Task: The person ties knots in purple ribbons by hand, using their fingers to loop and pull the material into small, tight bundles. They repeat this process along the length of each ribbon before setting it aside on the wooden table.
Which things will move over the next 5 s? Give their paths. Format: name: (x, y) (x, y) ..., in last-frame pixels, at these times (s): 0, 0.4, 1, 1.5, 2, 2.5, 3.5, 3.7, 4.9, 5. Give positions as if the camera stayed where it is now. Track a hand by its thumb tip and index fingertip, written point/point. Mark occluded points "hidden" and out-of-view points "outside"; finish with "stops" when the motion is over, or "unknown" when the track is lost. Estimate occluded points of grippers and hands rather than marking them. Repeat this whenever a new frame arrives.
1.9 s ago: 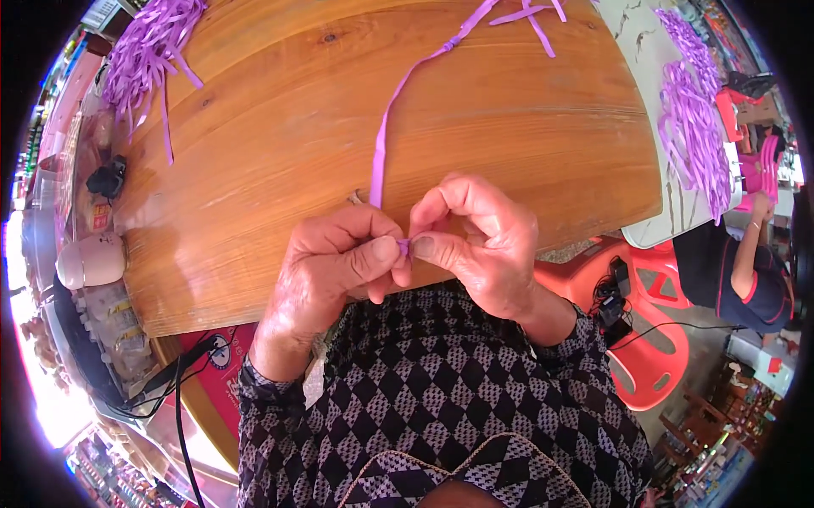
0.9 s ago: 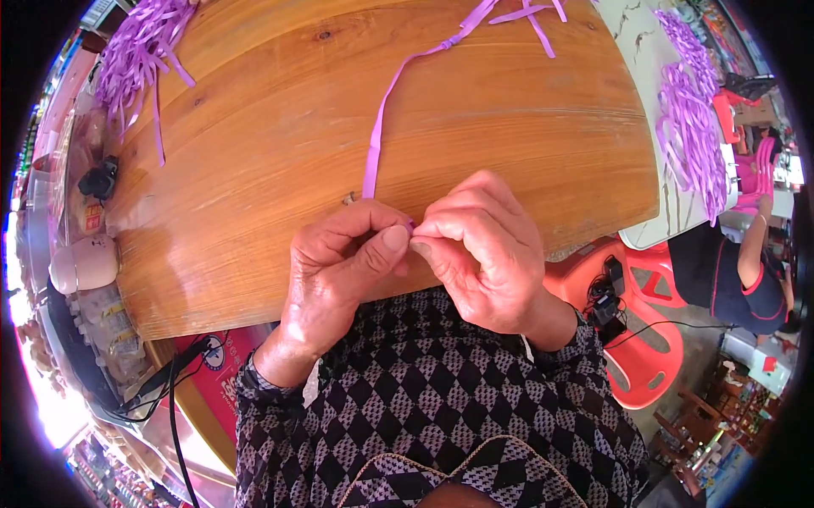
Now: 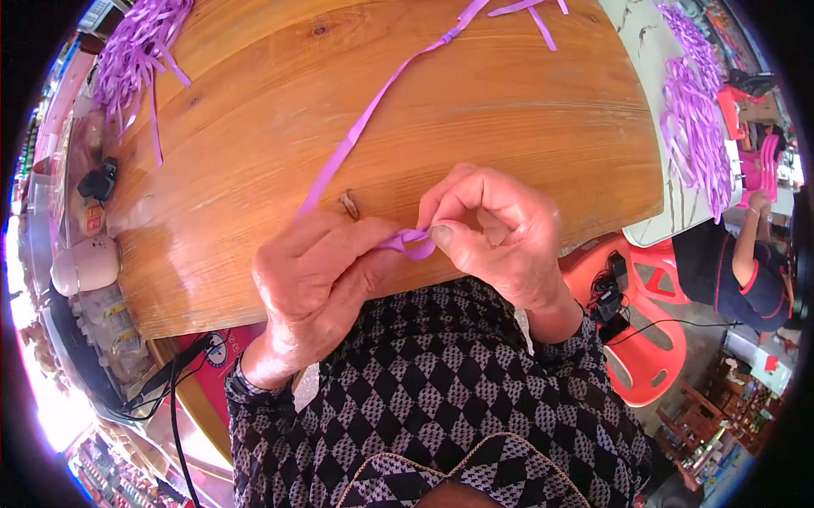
purple ribbon: (374, 103) (366, 100) (348, 107) (359, 101) (369, 99) (349, 108) (333, 101) (331, 101) (329, 93) (329, 93)
left hand: (388, 265)/(381, 229) (404, 258)/(401, 231) (409, 242)/(408, 225) (410, 234)/(410, 230) (411, 232)/(416, 236) (378, 260)/(378, 255) (402, 255)/(402, 249) (401, 256)/(405, 251) (411, 244)/(417, 239) (410, 240)/(418, 240)
right hand: (437, 231)/(437, 225) (435, 231)/(435, 227) (437, 225)/(442, 216) (442, 232)/(444, 223) (413, 270)/(415, 216) (426, 259)/(442, 241) (417, 272)/(420, 232) (420, 267)/(423, 241) (430, 248)/(437, 224) (423, 259)/(427, 223)

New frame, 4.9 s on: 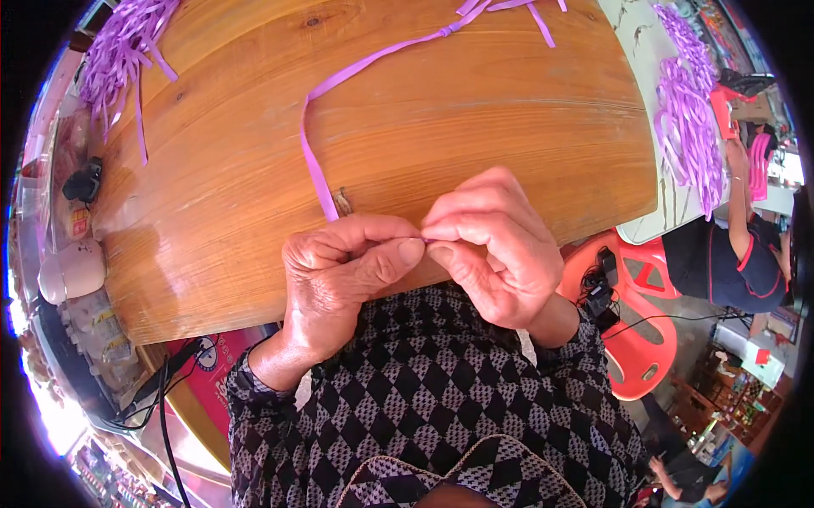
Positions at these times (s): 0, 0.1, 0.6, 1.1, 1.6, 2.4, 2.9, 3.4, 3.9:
purple ribbon: (323, 88) (323, 87) (324, 87) (320, 84) (345, 86) (307, 74) (253, 151) (308, 184) (258, 236)
left hand: (408, 246)/(414, 239) (407, 241)/(415, 241) (401, 280)/(393, 276) (400, 278)/(393, 274) (390, 344)/(373, 332) (183, 184)/(145, 130) (366, 209)/(365, 217) (294, 187)/(308, 199) (385, 222)/(398, 224)
right hand: (429, 249)/(437, 225) (421, 261)/(427, 224) (427, 282)/(440, 264) (419, 296)/(429, 266) (419, 343)/(434, 328) (440, 61)/(440, 62) (433, 197)/(433, 181) (488, 169)/(492, 163) (431, 258)/(418, 223)

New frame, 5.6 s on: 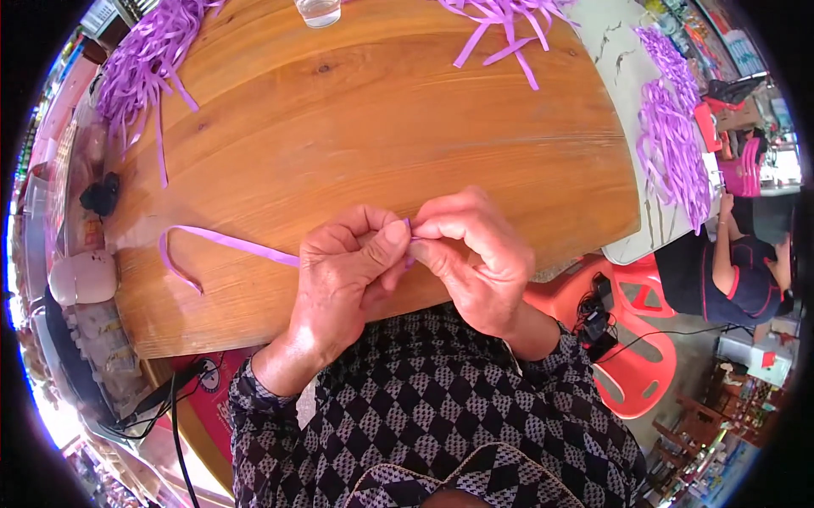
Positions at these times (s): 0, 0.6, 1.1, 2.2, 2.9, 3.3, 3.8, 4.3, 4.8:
purple ribbon: (282, 258) (333, 264) (270, 253) (274, 279) (280, 288) (273, 294) (271, 296) (282, 311) (282, 312)
left hand: (394, 217)/(406, 232) (304, 212)/(334, 209) (412, 272)/(409, 234) (415, 264)/(416, 249) (421, 253)/(417, 257) (409, 273)/(413, 268) (414, 278)/(414, 269) (412, 280)/(407, 261) (412, 272)/(404, 255)
right hand: (415, 247)/(420, 230) (454, 262)/(465, 258) (439, 267)/(449, 272) (439, 254)/(449, 249) (424, 272)/(423, 246) (436, 274)/(443, 263) (434, 273)/(440, 255) (439, 270)/(445, 253) (436, 270)/(442, 259)

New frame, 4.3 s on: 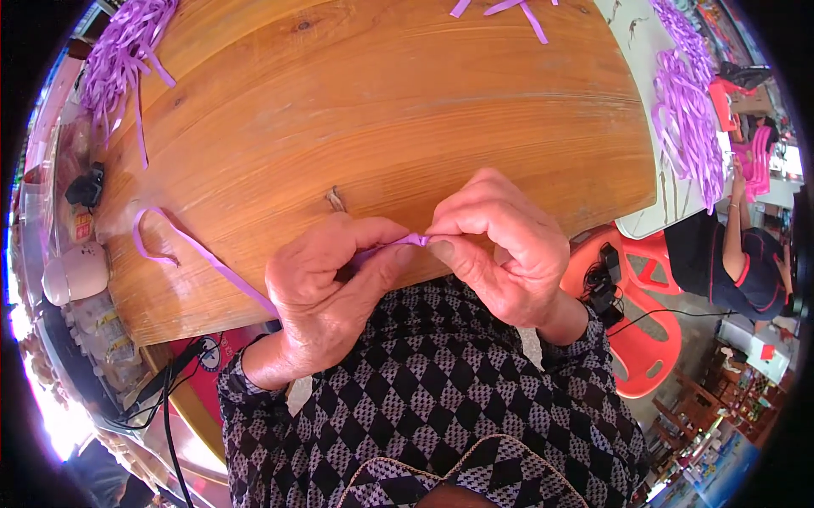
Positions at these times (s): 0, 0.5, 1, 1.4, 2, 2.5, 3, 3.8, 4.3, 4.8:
purple ribbon: (257, 296) (257, 297) (262, 296) (256, 289) (258, 299) (258, 300) (247, 302) (253, 312) stops
left hand: (404, 255)/(398, 233) (403, 247)/(394, 226) (400, 242)/(399, 234) (399, 244)/(402, 241) (411, 252)/(409, 242) (411, 246)/(409, 237) (391, 251)/(379, 246) (400, 239)/(403, 238) (407, 235)/(410, 234) (414, 235)/(415, 224)
right hand: (434, 244)/(441, 225) (431, 244)/(437, 231) (421, 245)/(427, 214) (419, 254)/(422, 229) (430, 253)/(436, 236) (416, 266)/(424, 230) (428, 257)/(445, 248) (431, 233)/(430, 219) (441, 224)/(441, 225) (458, 232)/(451, 227)

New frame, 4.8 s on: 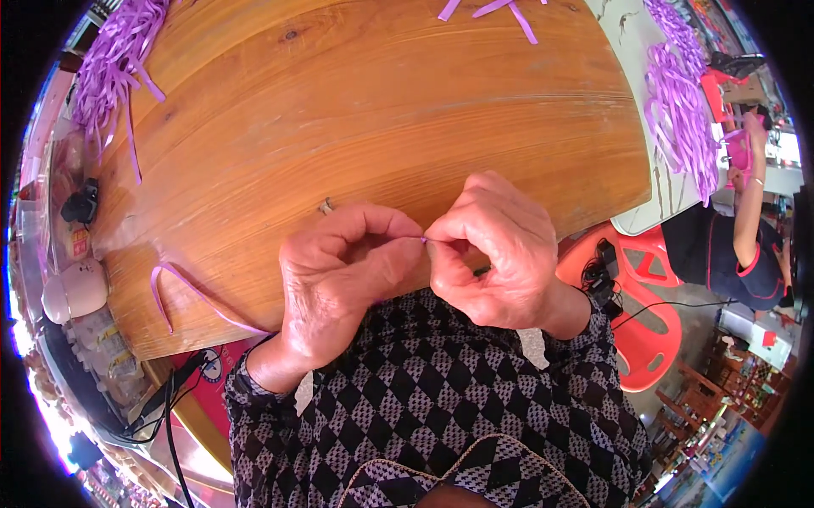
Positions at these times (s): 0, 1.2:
purple ribbon: (258, 330) (420, 238)

